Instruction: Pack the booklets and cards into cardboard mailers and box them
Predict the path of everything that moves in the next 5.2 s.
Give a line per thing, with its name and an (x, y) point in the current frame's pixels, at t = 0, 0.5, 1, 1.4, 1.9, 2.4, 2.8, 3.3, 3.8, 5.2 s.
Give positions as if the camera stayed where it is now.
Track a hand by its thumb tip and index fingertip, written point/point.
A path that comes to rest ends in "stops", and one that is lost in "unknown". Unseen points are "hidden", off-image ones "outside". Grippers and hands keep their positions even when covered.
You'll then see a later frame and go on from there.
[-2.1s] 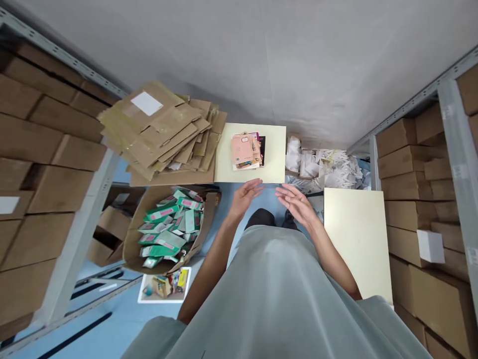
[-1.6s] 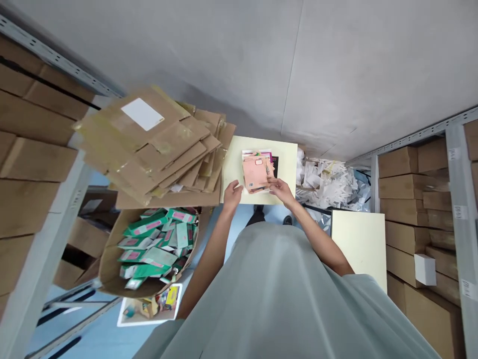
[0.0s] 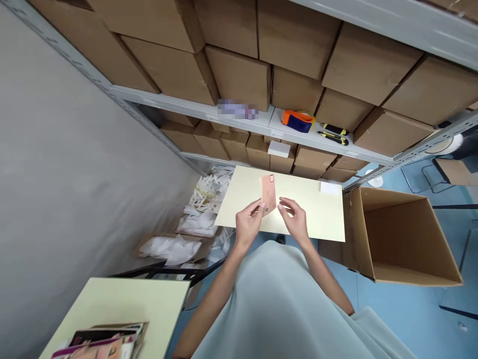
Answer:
pink booklet with tree picture: (268, 192) (287, 177) (274, 166) (271, 159) (275, 168) (277, 175) (278, 167) (274, 177) (273, 168) (280, 167)
left hand: (266, 205)/(266, 201) (279, 176)/(277, 176) (265, 166)/(265, 171) (268, 166)/(266, 169) (265, 169)/(265, 168) (266, 176)/(266, 179) (274, 183)/(277, 182) (265, 176)/(265, 176) (260, 167)/(258, 169) (279, 176)/(276, 169)
right hand: (277, 206)/(277, 201) (295, 180)/(293, 182) (285, 169)/(284, 170) (276, 171)/(278, 168) (283, 173)/(281, 175) (287, 178)/(285, 179) (272, 180)/(272, 178) (283, 179)/(277, 182) (287, 174)/(282, 170) (279, 171)/(276, 173)

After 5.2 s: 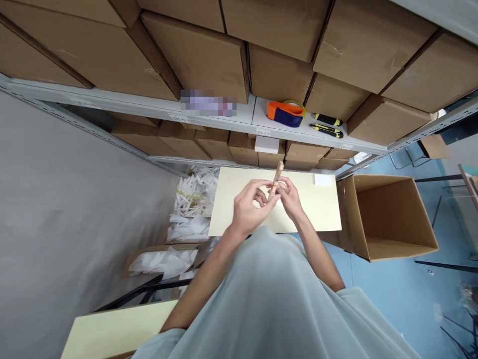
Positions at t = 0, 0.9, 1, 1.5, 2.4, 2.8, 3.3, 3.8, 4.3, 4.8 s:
pink booklet with tree picture: (276, 181) (261, 178) (260, 181) (275, 185) (234, 188) (228, 181) stops
left hand: (277, 194)/(272, 184) (268, 181)/(270, 176) (269, 182)/(272, 175) (267, 187)/(265, 182) (225, 193)/(226, 189) (220, 188)/(222, 183) (213, 207)/(214, 202) (192, 274)/(193, 267) outside/(141, 356) (118, 337)/(121, 326)
right hand: (275, 184)/(271, 182) (267, 194)/(261, 192) (264, 199)/(256, 196) (289, 191)/(284, 187) (246, 190)/(244, 188) (240, 184)/(238, 181) (248, 195)/(249, 192) (224, 242)/(222, 236) (161, 320)/(157, 312) (135, 302)/(136, 297)

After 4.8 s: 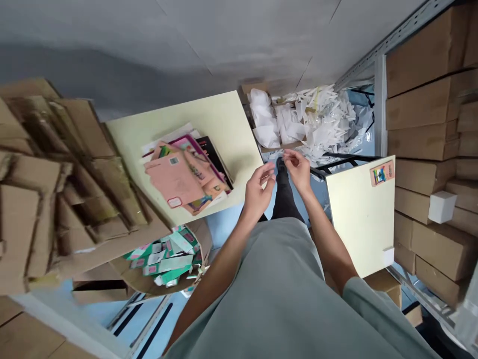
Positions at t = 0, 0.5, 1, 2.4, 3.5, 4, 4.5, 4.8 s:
pink booklet with tree picture: (382, 174) (382, 174) (382, 174) (382, 174) (382, 174) (382, 174) (376, 174) (385, 199)
translucent white wrapping sheet: hidden (259, 124) (273, 121) (358, 222) stops
left hand: (274, 173)/(273, 163) (274, 136)/(267, 134) (274, 136)/(268, 134) (368, 220)/(370, 205) (367, 231)/(367, 216) (366, 212)/(367, 199) (375, 173)/(368, 170) (385, 199)/(376, 195)
right hand: (283, 156)/(281, 150) (267, 133)/(260, 124) (281, 127)/(280, 130) (365, 238)/(362, 237) (362, 232)/(367, 230) (362, 226)/(368, 226) (364, 178)/(367, 176) (381, 205)/(377, 201)

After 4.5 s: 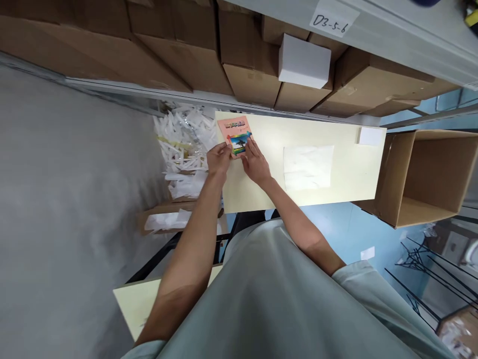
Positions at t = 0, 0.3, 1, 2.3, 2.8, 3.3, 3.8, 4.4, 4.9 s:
pink booklet with tree picture: (238, 137) (269, 149) (297, 167) (300, 163) (295, 165) (301, 167) (311, 165) (299, 171) (302, 164)
translucent white wrapping sheet: (308, 167) (308, 167) (308, 167) (299, 160) (294, 162) (298, 163) (309, 163) (297, 171) (300, 163)
left hand: (234, 140)/(232, 142) (263, 160)/(261, 159) (289, 174)/(289, 170) (296, 164)/(294, 170) (286, 165)/(283, 164) (291, 166)/(282, 163) (309, 167)/(308, 168) (304, 181)/(306, 182) (306, 173)/(307, 172)
right hand: (241, 156)/(242, 144) (279, 154)/(279, 147) (307, 169)/(307, 171) (297, 171)/(294, 168) (302, 165)/(304, 163) (308, 164)/(306, 162) (319, 168)/(314, 156) (316, 177)/(311, 178) (312, 174)/(306, 173)

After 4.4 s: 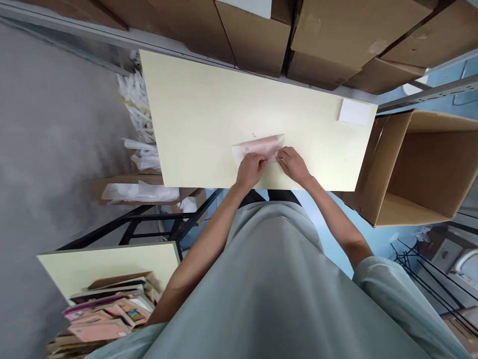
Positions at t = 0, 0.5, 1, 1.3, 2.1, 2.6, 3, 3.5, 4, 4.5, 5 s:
pink booklet with tree picture: (259, 149) (261, 139) (244, 130) (196, 120) (162, 99) (172, 97) stops
translucent white wrapping sheet: (258, 149) (259, 138) (245, 124) (196, 114) (160, 92) (171, 94) stops
brown cardboard mailer with white label: hidden hidden hidden hidden hidden outside outside outside outside outside (58, 335)
left hand: (265, 162)/(269, 163) (263, 151)/(266, 150) (229, 125)/(231, 127) (173, 116)/(174, 116) (117, 93)/(114, 83) outside/(14, 347) outside outside outside outside outside
right hand: (278, 158)/(274, 159) (272, 154)/(266, 152) (251, 130)/(263, 109) (202, 120)/(213, 100) (169, 92)/(182, 75) (70, 257)/(72, 241) outside outside outside outside outside/(150, 352)

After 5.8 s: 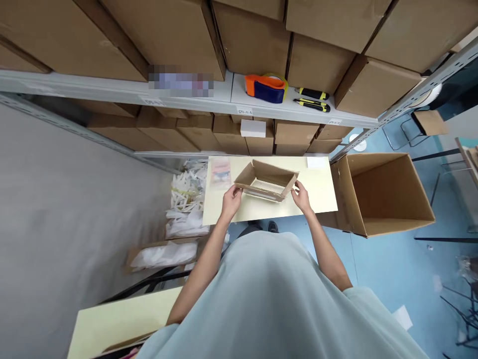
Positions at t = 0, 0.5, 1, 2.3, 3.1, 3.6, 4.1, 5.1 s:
brown cardboard mailer with white label: (266, 182) (267, 178) (270, 173) (270, 169) (274, 181) (270, 176) stops
orange and blue tape dispenser: (266, 89) (266, 89) (266, 89) (266, 89) (266, 89) (262, 83) (263, 90) (269, 174)
left hand: (242, 189)/(245, 186) (245, 181)/(245, 181) (254, 180)/(255, 179) (263, 168)/(254, 162) (262, 177)/(255, 173) (261, 116)/(262, 105) (255, 125)/(255, 117) (254, 153)/(255, 151)
right hand: (291, 188)/(292, 181) (284, 184)/(290, 182) (286, 180)/(283, 180) (286, 167)/(286, 168) (288, 177)/(288, 178) (265, 96)/(266, 85) (261, 99)/(267, 93) (267, 182)/(267, 177)

